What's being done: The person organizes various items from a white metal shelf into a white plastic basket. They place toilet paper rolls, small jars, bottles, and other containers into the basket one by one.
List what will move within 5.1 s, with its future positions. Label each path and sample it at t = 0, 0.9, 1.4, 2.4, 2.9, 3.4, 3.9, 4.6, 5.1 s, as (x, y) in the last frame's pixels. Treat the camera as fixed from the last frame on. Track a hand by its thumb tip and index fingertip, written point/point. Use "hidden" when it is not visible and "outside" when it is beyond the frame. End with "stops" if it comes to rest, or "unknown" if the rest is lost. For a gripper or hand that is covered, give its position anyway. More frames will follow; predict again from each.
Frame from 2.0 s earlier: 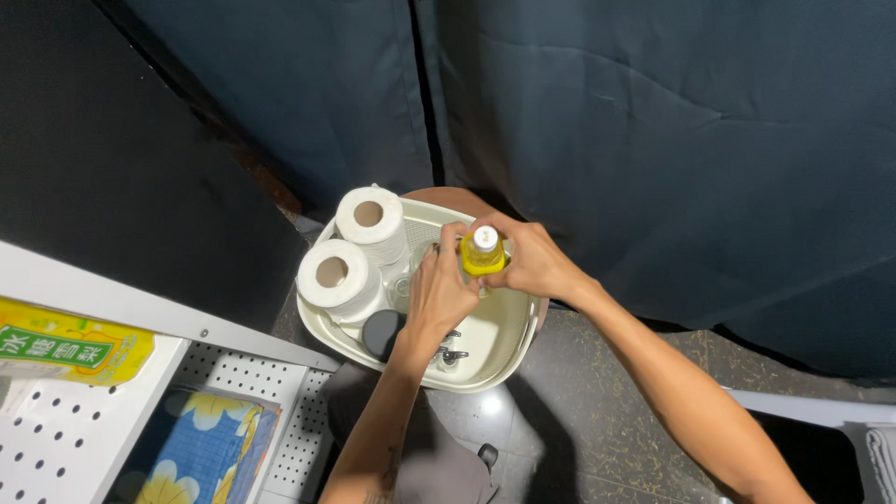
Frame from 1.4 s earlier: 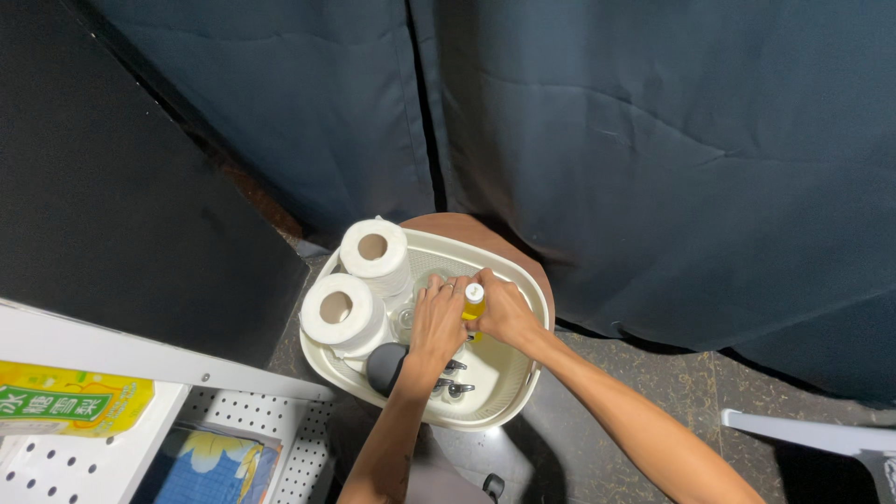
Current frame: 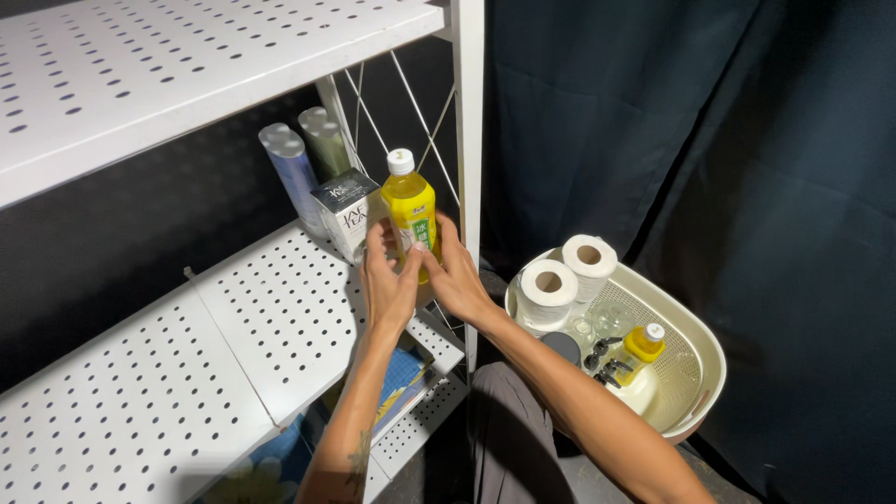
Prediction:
yellow drink bottle: (412, 217) (671, 341) (678, 370) (654, 378) (676, 368) stops
black and white wrapped box: (350, 216) (350, 216) (350, 216) (350, 216) (350, 216) (366, 209) (392, 239) (653, 363) (657, 387)
left hand: (416, 246)/(391, 220) (650, 364)/(651, 324) (667, 375)/(668, 345) (632, 375)/(636, 371) (503, 309)/(517, 289) (361, 244)/(331, 221) (378, 277)/(351, 249) (605, 353)/(627, 326) (612, 366)/(646, 363)
right hand: (421, 248)/(428, 209) (658, 365)/(675, 321) (674, 389)/(686, 349) (654, 365)/(670, 344) (516, 298)/(511, 273) (377, 241)/(382, 192) (416, 275)/(421, 226) (676, 397)/(705, 344) (666, 418)/(669, 374)

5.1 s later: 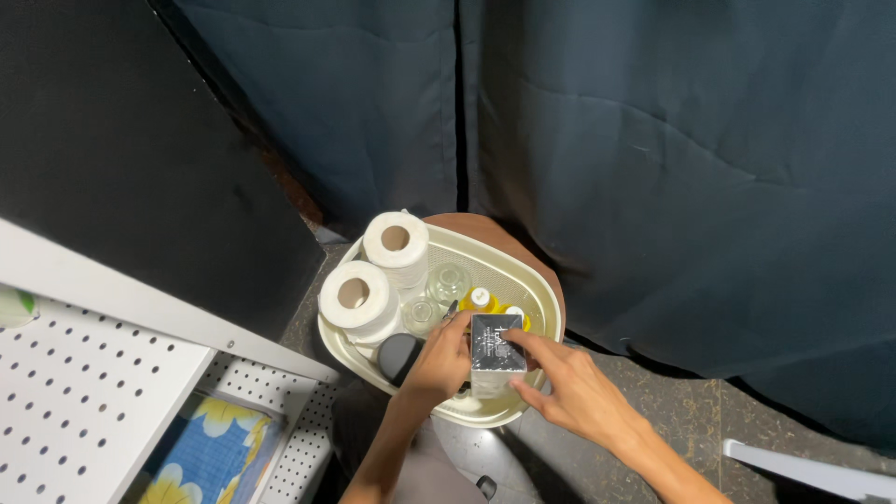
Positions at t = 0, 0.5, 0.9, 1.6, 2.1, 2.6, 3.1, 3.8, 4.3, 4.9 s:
left hand: (456, 342)/(488, 323) (456, 346)/(479, 328) (445, 340)/(471, 325) (461, 336)/(485, 317) (463, 370)/(459, 384) (469, 378)/(464, 379) (477, 367)/(474, 369) (482, 368)/(479, 368) (469, 364)/(475, 354) (474, 362)/(476, 361)
right hand: (512, 383)/(505, 336) (518, 381)/(504, 351) (504, 382)/(496, 363) (506, 382)/(504, 350) (498, 376)/(499, 344) (506, 393)/(508, 366) (512, 385)/(501, 371) (511, 391)/(502, 392) (527, 366)/(500, 359) (513, 358)/(511, 360)

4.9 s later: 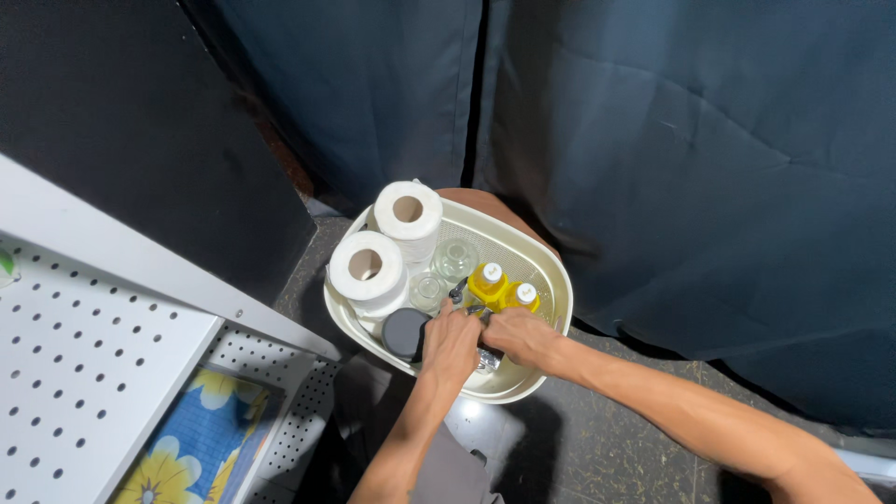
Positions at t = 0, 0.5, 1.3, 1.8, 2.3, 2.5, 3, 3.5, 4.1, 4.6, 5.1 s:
black and white wrapped box: (484, 351) (482, 343) (477, 327) stops
green bottle with white cap: (8, 266) (8, 266) outside outside (358, 338) (468, 329) (522, 328) (514, 316) (526, 331) (530, 337) (531, 347)
left hand: (470, 344)/(472, 343) (387, 342)/(397, 336) (29, 289)/outside (69, 323)/outside (355, 381)/(318, 346) (466, 373)/(437, 331) (518, 367)/(500, 329) (509, 355)/(490, 313) (494, 362)/(493, 340) (496, 367)/(504, 327) (525, 353)/(518, 330)
right hand: (508, 341)/(505, 343) (391, 339)/(370, 321) outside outside (383, 373)/(350, 317) (490, 343)/(464, 307) (535, 329)/(511, 298) (528, 306)/(501, 281) (542, 316)/(511, 303) (544, 334)/(516, 313) (533, 335)/(521, 316)

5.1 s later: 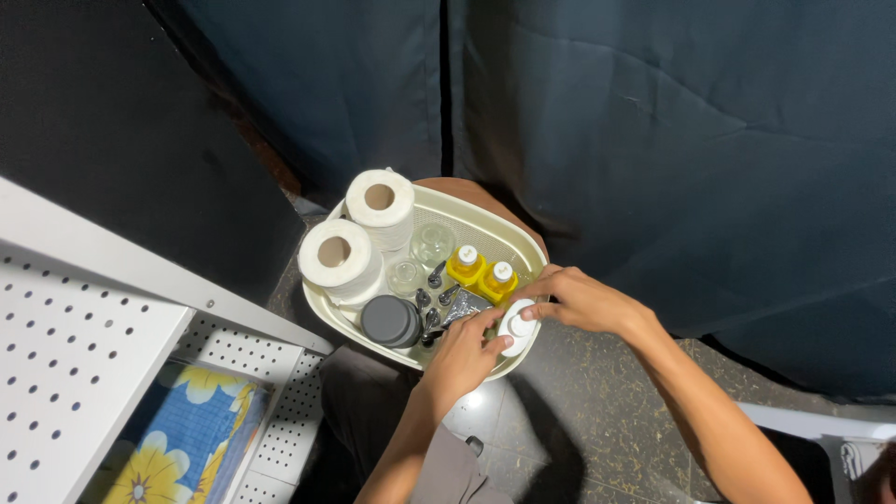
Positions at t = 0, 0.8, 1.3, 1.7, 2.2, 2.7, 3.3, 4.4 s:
green bottle with white cap: (515, 329) (487, 341) stops
blue bottle with white cap: outside outside outside outside outside (247, 324) (468, 205) (456, 219)
left hand: (510, 336)/(504, 315) (470, 322)/(465, 296) outside outside outside (271, 356)/(207, 315) (471, 233)/(432, 205) (456, 237)/(442, 235)
right hand: (516, 317)/(505, 300) (466, 308)/(457, 299) outside outside outside (293, 364)/(293, 300) (484, 239)/(491, 198) (484, 245)/(488, 231)

